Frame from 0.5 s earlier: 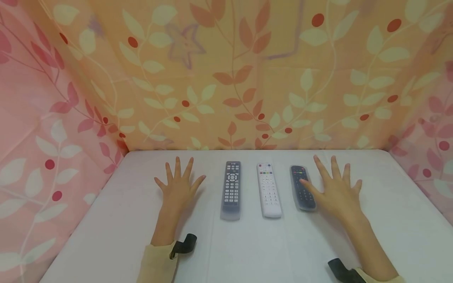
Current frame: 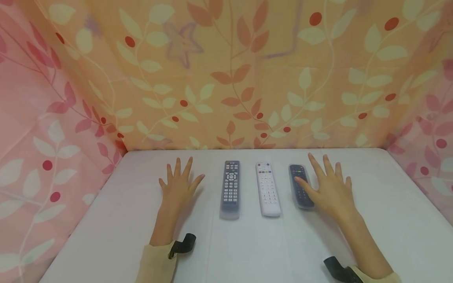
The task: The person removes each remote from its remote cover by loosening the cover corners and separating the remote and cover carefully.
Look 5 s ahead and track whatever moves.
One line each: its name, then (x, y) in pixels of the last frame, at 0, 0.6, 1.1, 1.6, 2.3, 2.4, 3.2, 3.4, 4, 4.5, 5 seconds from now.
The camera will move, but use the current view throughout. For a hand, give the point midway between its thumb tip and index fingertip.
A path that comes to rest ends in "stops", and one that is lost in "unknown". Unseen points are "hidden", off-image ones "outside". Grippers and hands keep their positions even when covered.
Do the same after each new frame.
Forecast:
left hand: (195, 167) (195, 167) (198, 167) (200, 170) (203, 172) (204, 172) (210, 176) (211, 178) (217, 181) (220, 186) (223, 189)
right hand: (303, 167) (294, 163) (286, 161) (276, 158) (263, 158) (261, 159) (250, 167) (248, 169) (242, 176) (238, 182) (236, 186)

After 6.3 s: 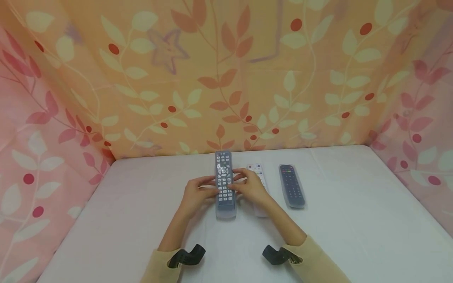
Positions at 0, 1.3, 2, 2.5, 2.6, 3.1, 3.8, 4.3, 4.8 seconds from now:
black remote with white buttons: (225, 183) (223, 177) (222, 174) (222, 173) (222, 173) (221, 172) (221, 172) (221, 174) (220, 176)
translucent silicone remote cover: (225, 186) (224, 180) (223, 177) stops
left hand: (216, 185) (214, 179) (212, 174) stops
right hand: (230, 179) (229, 173) (229, 169) (230, 167) (230, 167) (230, 167) stops

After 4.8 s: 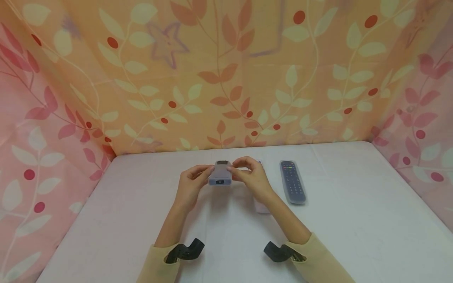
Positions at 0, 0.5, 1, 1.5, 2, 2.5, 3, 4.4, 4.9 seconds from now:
right hand: (230, 167) (230, 168) (230, 167) (231, 166) (230, 166) (230, 166) (231, 166) (230, 159) (230, 156)

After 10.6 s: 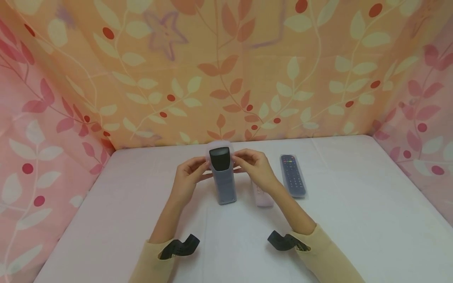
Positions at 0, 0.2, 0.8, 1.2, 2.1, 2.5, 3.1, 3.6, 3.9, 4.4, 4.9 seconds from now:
left hand: (209, 163) (210, 167) (213, 170) (213, 173) (215, 180) (216, 181) (216, 184) (217, 183) (218, 178) (217, 174) (215, 173)
right hand: (231, 158) (230, 163) (229, 168) (228, 172) (230, 179) (230, 181) (230, 183) (231, 181) (231, 178) (230, 175) (231, 171)

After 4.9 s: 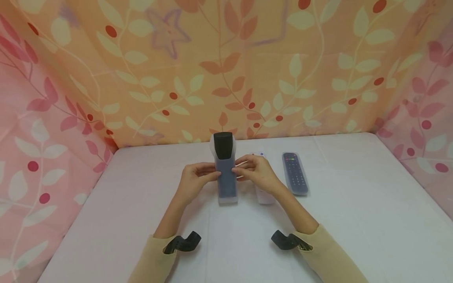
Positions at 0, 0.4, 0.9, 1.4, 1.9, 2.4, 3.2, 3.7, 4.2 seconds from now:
black remote with white buttons: (226, 165) (227, 167) (226, 168) (225, 170) (223, 174) (224, 175) (225, 178) (225, 176) (228, 172)
translucent silicone remote cover: (226, 173) (226, 174) (224, 174) (221, 176) (219, 179) (219, 181) (220, 182) (219, 180) (221, 176)
left hand: (218, 171) (218, 171) (218, 170) (216, 170) (215, 173) (215, 174) (217, 176) (214, 175) (209, 178)
right hand: (233, 169) (234, 166) (238, 163) (244, 158) (241, 157) (242, 156) (242, 163) (244, 163) (248, 161)

